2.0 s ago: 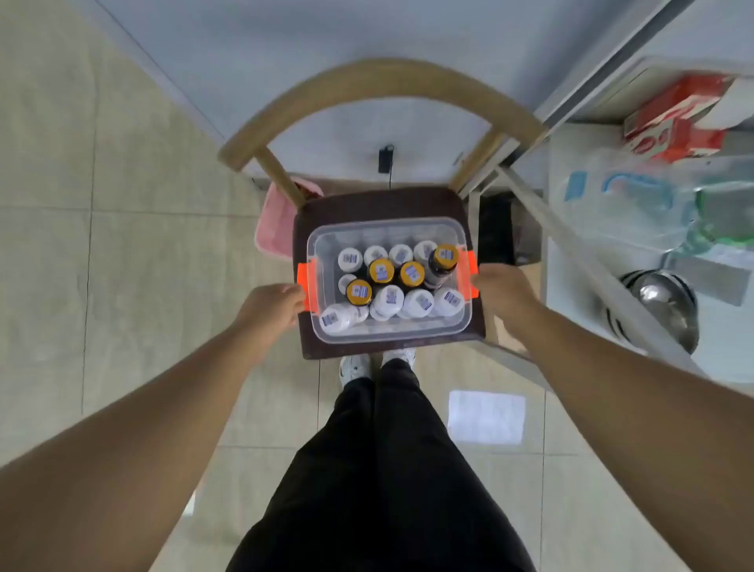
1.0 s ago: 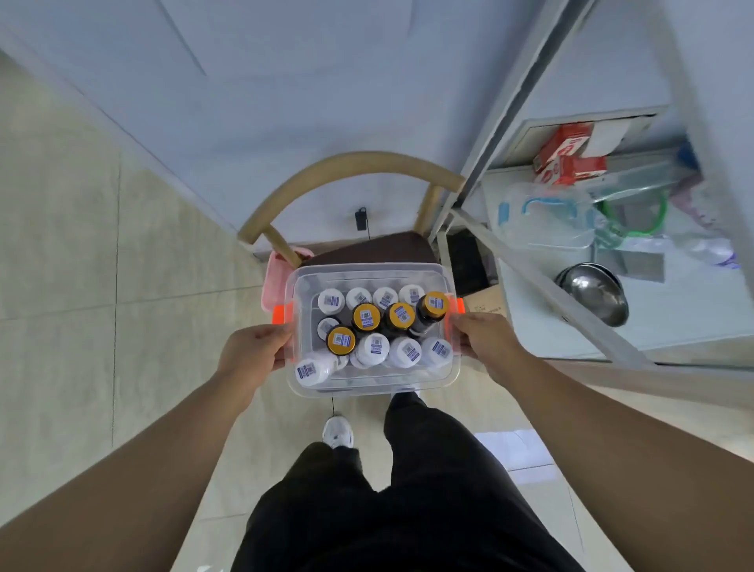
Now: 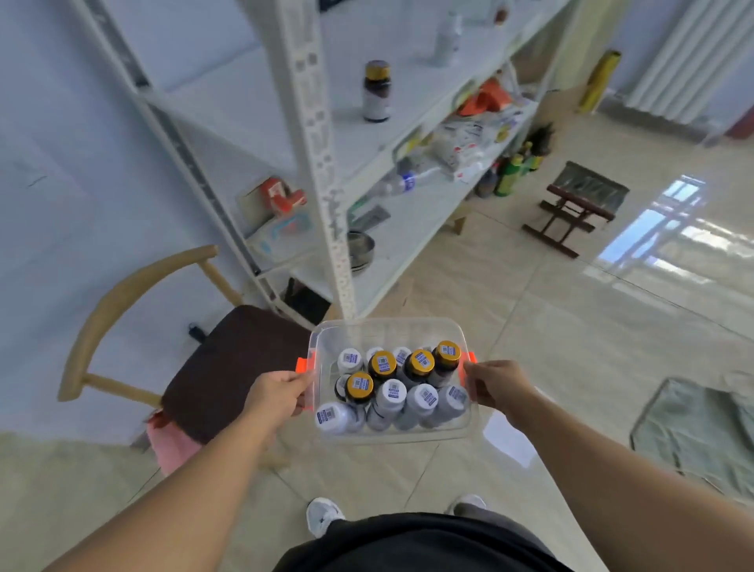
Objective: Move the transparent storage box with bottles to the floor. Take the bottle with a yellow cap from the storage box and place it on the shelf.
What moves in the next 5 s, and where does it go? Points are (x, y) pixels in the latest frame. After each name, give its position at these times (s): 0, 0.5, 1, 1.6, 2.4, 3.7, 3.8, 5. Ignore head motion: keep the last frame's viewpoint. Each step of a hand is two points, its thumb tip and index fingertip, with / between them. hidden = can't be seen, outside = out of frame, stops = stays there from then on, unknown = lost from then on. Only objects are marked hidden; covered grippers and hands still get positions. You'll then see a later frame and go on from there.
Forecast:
transparent storage box with orange latches: (392, 379) (562, 323) (637, 222) (671, 137) (648, 104) (614, 150) stops
dark bottle with yellow cap: (359, 388) (359, 388) (359, 388) (359, 388) (359, 388) (359, 388) (359, 388) (592, 158)
dark bottle with yellow cap: (382, 367) (382, 367) (382, 367) (382, 367) (382, 367) (382, 367) (382, 367) (607, 150)
left hand: (317, 371)/(316, 389) (477, 304)/(471, 315) (566, 205)/(560, 213) (611, 126)/(606, 133) (604, 103)/(600, 107) (576, 147)/(578, 150) (575, 147)/(575, 152) (591, 158)/(594, 155)
right hand: (463, 366)/(467, 381) (613, 335)/(620, 349) (686, 253)/(681, 270) (707, 171)/(701, 182) (678, 132)/(677, 135) (637, 174)/(637, 172) (637, 173)/(635, 172) (608, 158)/(605, 156)

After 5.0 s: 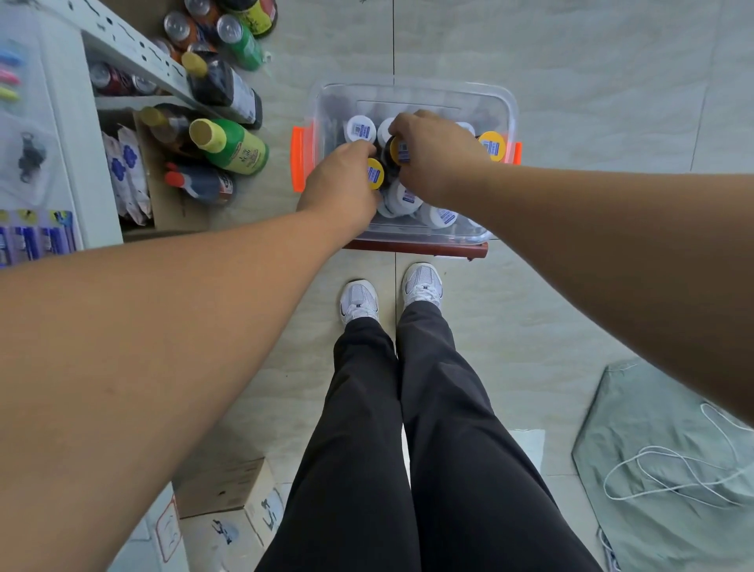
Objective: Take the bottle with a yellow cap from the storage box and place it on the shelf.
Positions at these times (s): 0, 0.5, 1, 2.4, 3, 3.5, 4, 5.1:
dark bottle with yellow cap: (371, 176) (353, 86) hidden hidden outside outside stops
dark bottle with yellow cap: (399, 151) (422, 62) hidden hidden outside outside stops
left hand: (368, 187)/(373, 147) (372, 98)/(352, 47) unknown
right hand: (414, 164)/(401, 136) (420, 62)/(435, 28) unknown

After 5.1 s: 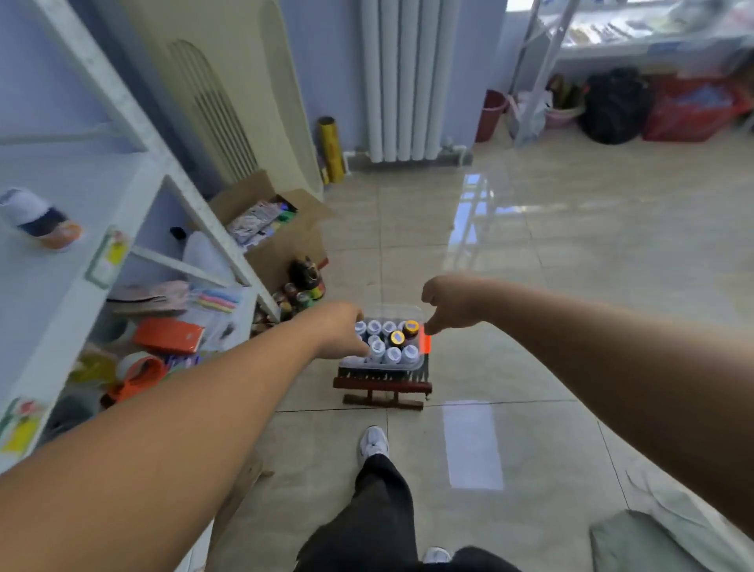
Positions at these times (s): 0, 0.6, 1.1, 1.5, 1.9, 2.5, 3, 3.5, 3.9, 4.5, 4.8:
dark bottle with yellow cap: (397, 339) (397, 339) (401, 341) (392, 329) (353, 268) outside hidden hidden hidden hidden hidden
dark bottle with yellow cap: (410, 329) (410, 329) (406, 332) (403, 321) (371, 260) outside hidden hidden hidden hidden hidden
left hand: (368, 351)/(356, 329) (392, 329)/(382, 323) (402, 345)/(397, 339) (393, 333)/(391, 324) (359, 275)/(353, 262) outside unknown
right hand: (423, 329)/(426, 297) (415, 320)/(416, 313) (413, 331)/(412, 331) (409, 322)/(406, 316) (374, 261)/(367, 253) (7, 134)/outside unknown

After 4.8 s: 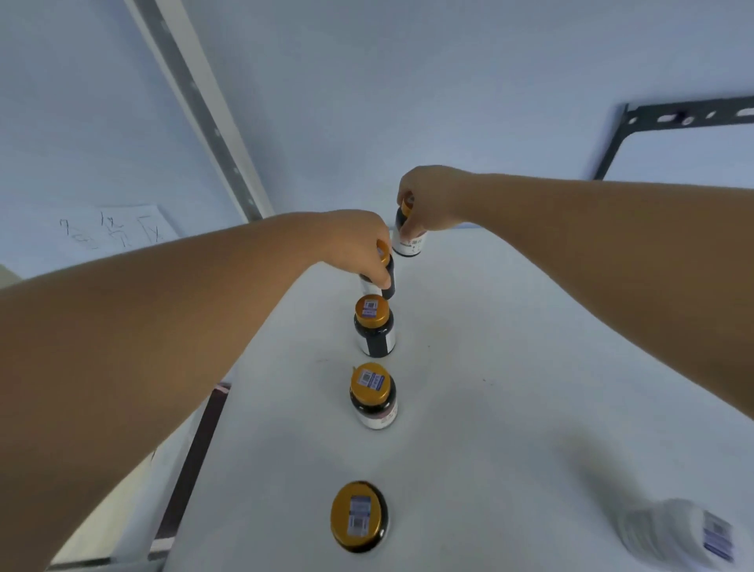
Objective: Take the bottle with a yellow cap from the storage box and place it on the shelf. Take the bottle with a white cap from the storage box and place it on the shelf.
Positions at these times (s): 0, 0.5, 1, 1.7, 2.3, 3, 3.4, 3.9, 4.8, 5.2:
dark bottle with yellow cap: (409, 229) (389, 240) stops
left hand: (392, 282)/(383, 264) (400, 290)/(389, 262) (395, 261)/(374, 234) outside unknown
right hand: (409, 236)/(415, 213) (382, 239)/(388, 231) (403, 229)/(403, 191) outside unknown

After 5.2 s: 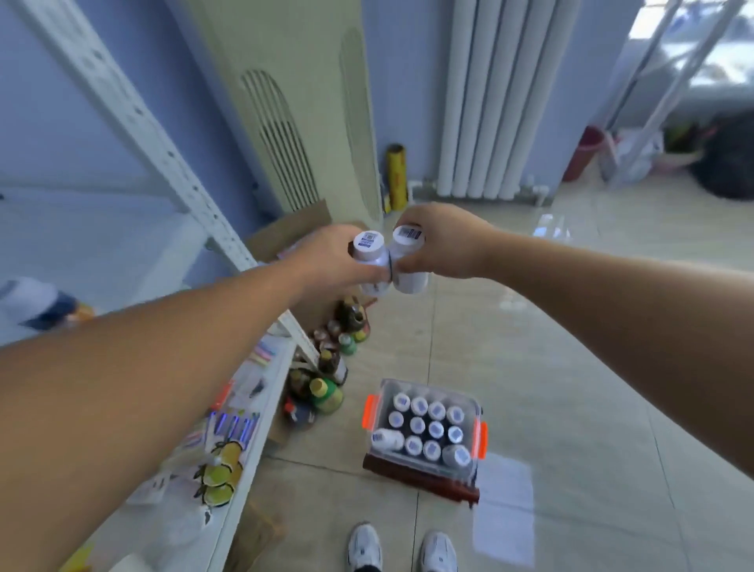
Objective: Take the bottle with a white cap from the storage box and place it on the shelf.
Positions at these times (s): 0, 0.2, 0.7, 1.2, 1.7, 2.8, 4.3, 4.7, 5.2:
white bottle with white cap: (371, 261) (251, 208) hidden hidden hidden hidden hidden hidden hidden
white bottle with white cap: (409, 257) (303, 191) hidden hidden hidden hidden hidden hidden hidden
left hand: (389, 271)/(373, 263) (274, 218)/(238, 214) unknown
right hand: (394, 268)/(401, 243) (286, 204)/(299, 174) unknown

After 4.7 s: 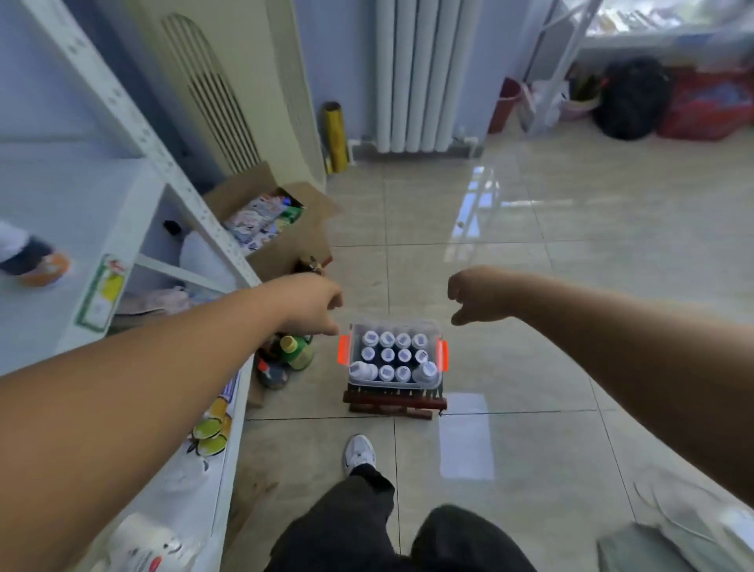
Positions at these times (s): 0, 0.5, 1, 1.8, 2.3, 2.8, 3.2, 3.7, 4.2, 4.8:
white bottle with white cap: (363, 372) (363, 372) (367, 368) (377, 365) (369, 313) (278, 209) outside hidden hidden hidden
white bottle with white cap: (425, 373) (425, 373) (419, 369) (417, 369) (415, 325) (346, 220) (101, 280) hidden hidden hidden
left hand: (341, 330)/(337, 305) (347, 358)/(344, 342) (358, 375)/(361, 361) (381, 369)/(378, 354) (380, 316)/(371, 309) (297, 208)/(279, 201) outside unknown
right hand: (451, 320)/(452, 295) (435, 354)/(439, 346) (425, 372)/(426, 363) (412, 371)/(413, 361) (408, 322)/(415, 314) (332, 226)/(347, 215) (47, 325)/(105, 274) unknown

